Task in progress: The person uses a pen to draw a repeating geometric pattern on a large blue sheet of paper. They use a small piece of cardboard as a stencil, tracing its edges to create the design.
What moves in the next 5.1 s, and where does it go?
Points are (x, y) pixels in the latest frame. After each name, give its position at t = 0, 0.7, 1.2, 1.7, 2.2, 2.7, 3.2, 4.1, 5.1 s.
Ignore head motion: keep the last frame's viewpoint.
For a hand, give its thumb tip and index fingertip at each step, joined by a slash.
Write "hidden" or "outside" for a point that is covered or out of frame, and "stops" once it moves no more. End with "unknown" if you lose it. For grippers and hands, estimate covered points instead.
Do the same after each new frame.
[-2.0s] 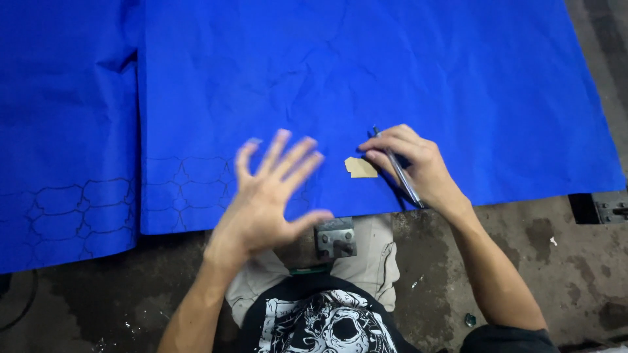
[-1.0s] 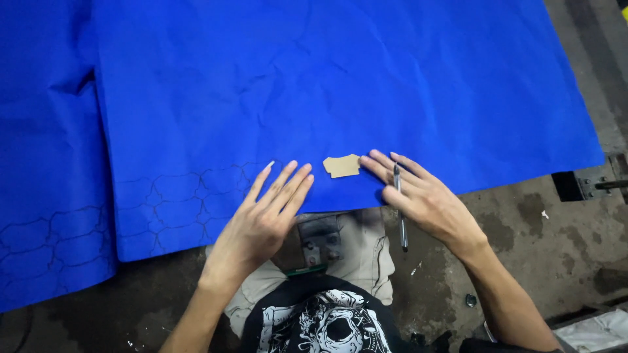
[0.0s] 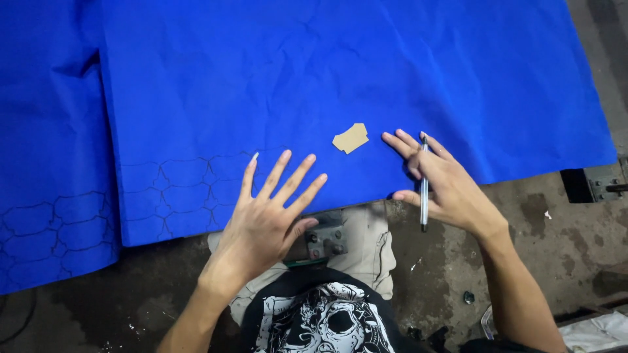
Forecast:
small cardboard stencil: (350, 138) (337, 146) (274, 186) (261, 186) (282, 193) (286, 204) (277, 223) (270, 218) (265, 214)
clear ballpoint pen: (424, 184) (390, 154) (354, 181) (354, 172) (356, 181) (355, 182) (353, 184) (349, 192) (348, 191)
left hand: (318, 221)/(326, 177) (317, 183)/(301, 126) (305, 220)/(305, 166) (296, 204)/(300, 181) (295, 196)/(299, 187) (295, 194)/(299, 190) (295, 198)/(297, 194) (293, 193)/(298, 197) (287, 187)/(295, 189)
right hand: (392, 198)/(417, 183) (354, 155)/(384, 153) (318, 196)/(346, 179) (313, 198)/(345, 171) (317, 204)/(350, 181) (316, 206)/(349, 183) (312, 208)/(348, 186) (316, 212)/(307, 197) (316, 211)/(304, 197)

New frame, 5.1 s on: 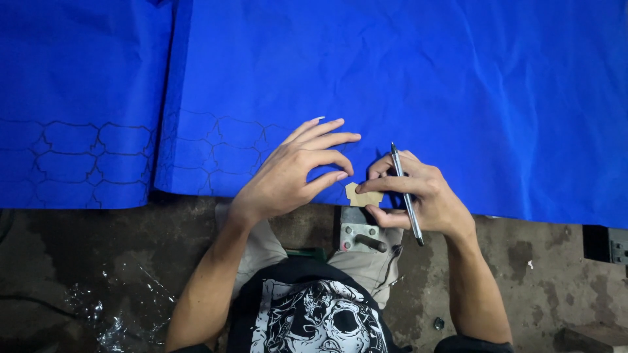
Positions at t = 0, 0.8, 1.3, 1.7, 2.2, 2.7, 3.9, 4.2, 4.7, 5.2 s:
small cardboard stencil: (363, 195) (364, 195) (365, 195) (365, 195) (371, 194) (368, 195) (378, 195) stops
clear ballpoint pen: (406, 193) (407, 193) (406, 193) (406, 193) (411, 193) (416, 198) (481, 213) (464, 201) (449, 202) (448, 207)
left hand: (347, 175)/(353, 178) (350, 180)/(353, 184) (352, 183)/(353, 185) (354, 184)/(356, 186) (383, 211)/(372, 187) (366, 210)/(375, 171) (376, 206)/(371, 200) (376, 206)/(368, 202) stops
right hand: (366, 205)/(360, 189) (364, 206)/(360, 190) (365, 205)/(360, 189) (367, 204)/(361, 190) (369, 205)/(373, 194) (374, 207)/(378, 200) (471, 190)/(439, 158) (440, 174)/(410, 204) (393, 204)/(404, 207) (392, 204)/(415, 213)

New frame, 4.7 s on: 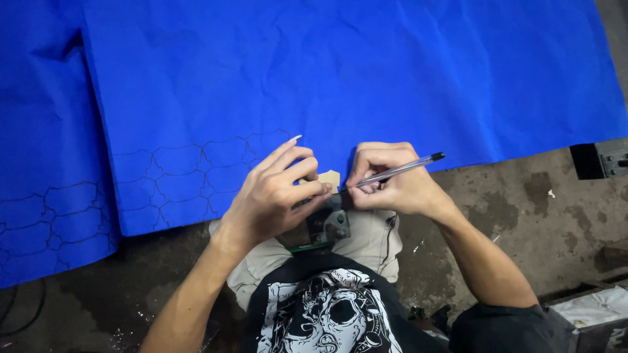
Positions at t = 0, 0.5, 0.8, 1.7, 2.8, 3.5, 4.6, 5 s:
clear ballpoint pen: (394, 171) (392, 176) (392, 175) (395, 178) (396, 180) (395, 156) (392, 162) (392, 157)
right hand: (341, 188)/(352, 187) (339, 189)/(363, 191) (339, 190)/(365, 192) (341, 186)/(365, 192) (343, 188)/(367, 192) (349, 181)/(352, 178) (347, 184)/(353, 182) (350, 173)/(354, 171)

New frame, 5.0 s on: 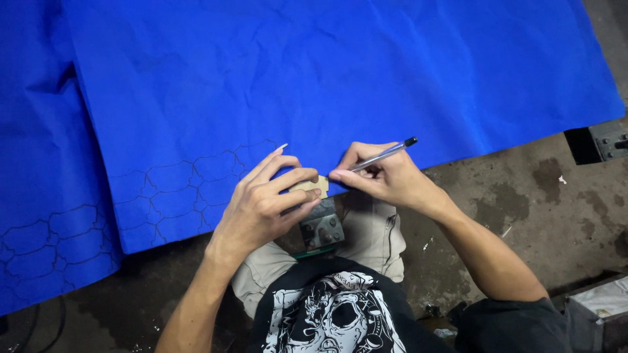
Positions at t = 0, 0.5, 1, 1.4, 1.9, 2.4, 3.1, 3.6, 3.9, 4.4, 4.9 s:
small cardboard stencil: (313, 187) (314, 187) (314, 187) (312, 188) (316, 187) (316, 187) (315, 187) (316, 187) (316, 188) (310, 191) (305, 197)
clear ballpoint pen: (374, 159) (375, 162) (375, 164) (376, 148) (362, 150) (362, 155) (363, 154) (361, 156) (368, 151) (362, 185) (356, 187)
right hand: (334, 178)/(338, 175) (332, 179)/(338, 177) (333, 184)/(339, 182) (332, 165)/(339, 168) (322, 170)/(329, 169) (322, 169)/(331, 171) (326, 168)/(340, 173) (319, 169)/(331, 171) (324, 162)/(337, 169) (321, 177)/(318, 175) (319, 184)/(320, 182)

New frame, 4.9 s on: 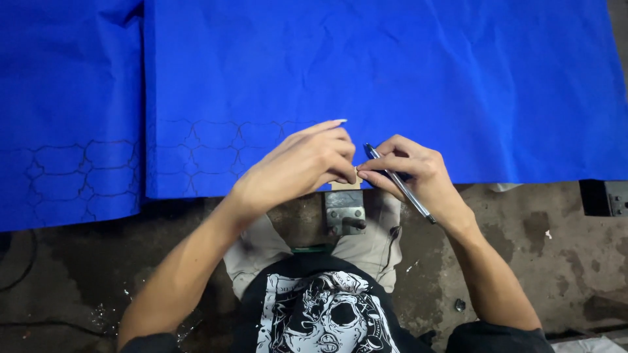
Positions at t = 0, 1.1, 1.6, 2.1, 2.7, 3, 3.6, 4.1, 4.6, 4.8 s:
clear ballpoint pen: (399, 183) (384, 161) (370, 160) (367, 169) (367, 170) (367, 167) (366, 169) (362, 161) stops
left hand: (356, 180)/(348, 175) (339, 181)/(340, 178) stops
right hand: (363, 172)/(364, 171) (340, 182)/(340, 171) (331, 181)/(330, 177) (329, 186)/(325, 182) (330, 186)/(327, 184) stops

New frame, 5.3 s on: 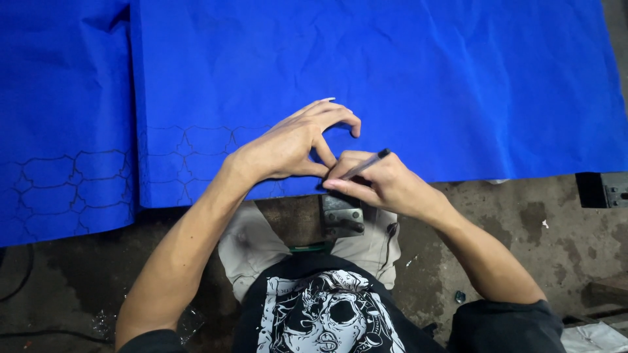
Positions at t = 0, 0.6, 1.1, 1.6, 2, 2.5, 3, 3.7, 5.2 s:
clear ballpoint pen: (359, 168) (361, 170) (365, 173) (364, 171) (412, 162) (393, 175) (393, 173) (393, 173) (374, 143)
left hand: (335, 179)/(335, 179) (334, 178)/(334, 178) (335, 179)/(337, 178) (337, 181)/(340, 179) (345, 186)/(353, 180) (344, 182)/(352, 186) (325, 211)/(352, 192) (340, 187)/(337, 151) (317, 211)/(337, 185)
right hand: (328, 185)/(324, 186) (329, 185)/(324, 186) (328, 189)/(325, 190) (328, 187)/(325, 188) (379, 153)/(375, 145) (361, 174)/(362, 169) (358, 174)/(358, 165) (353, 176)/(359, 168) (338, 164)/(337, 165)

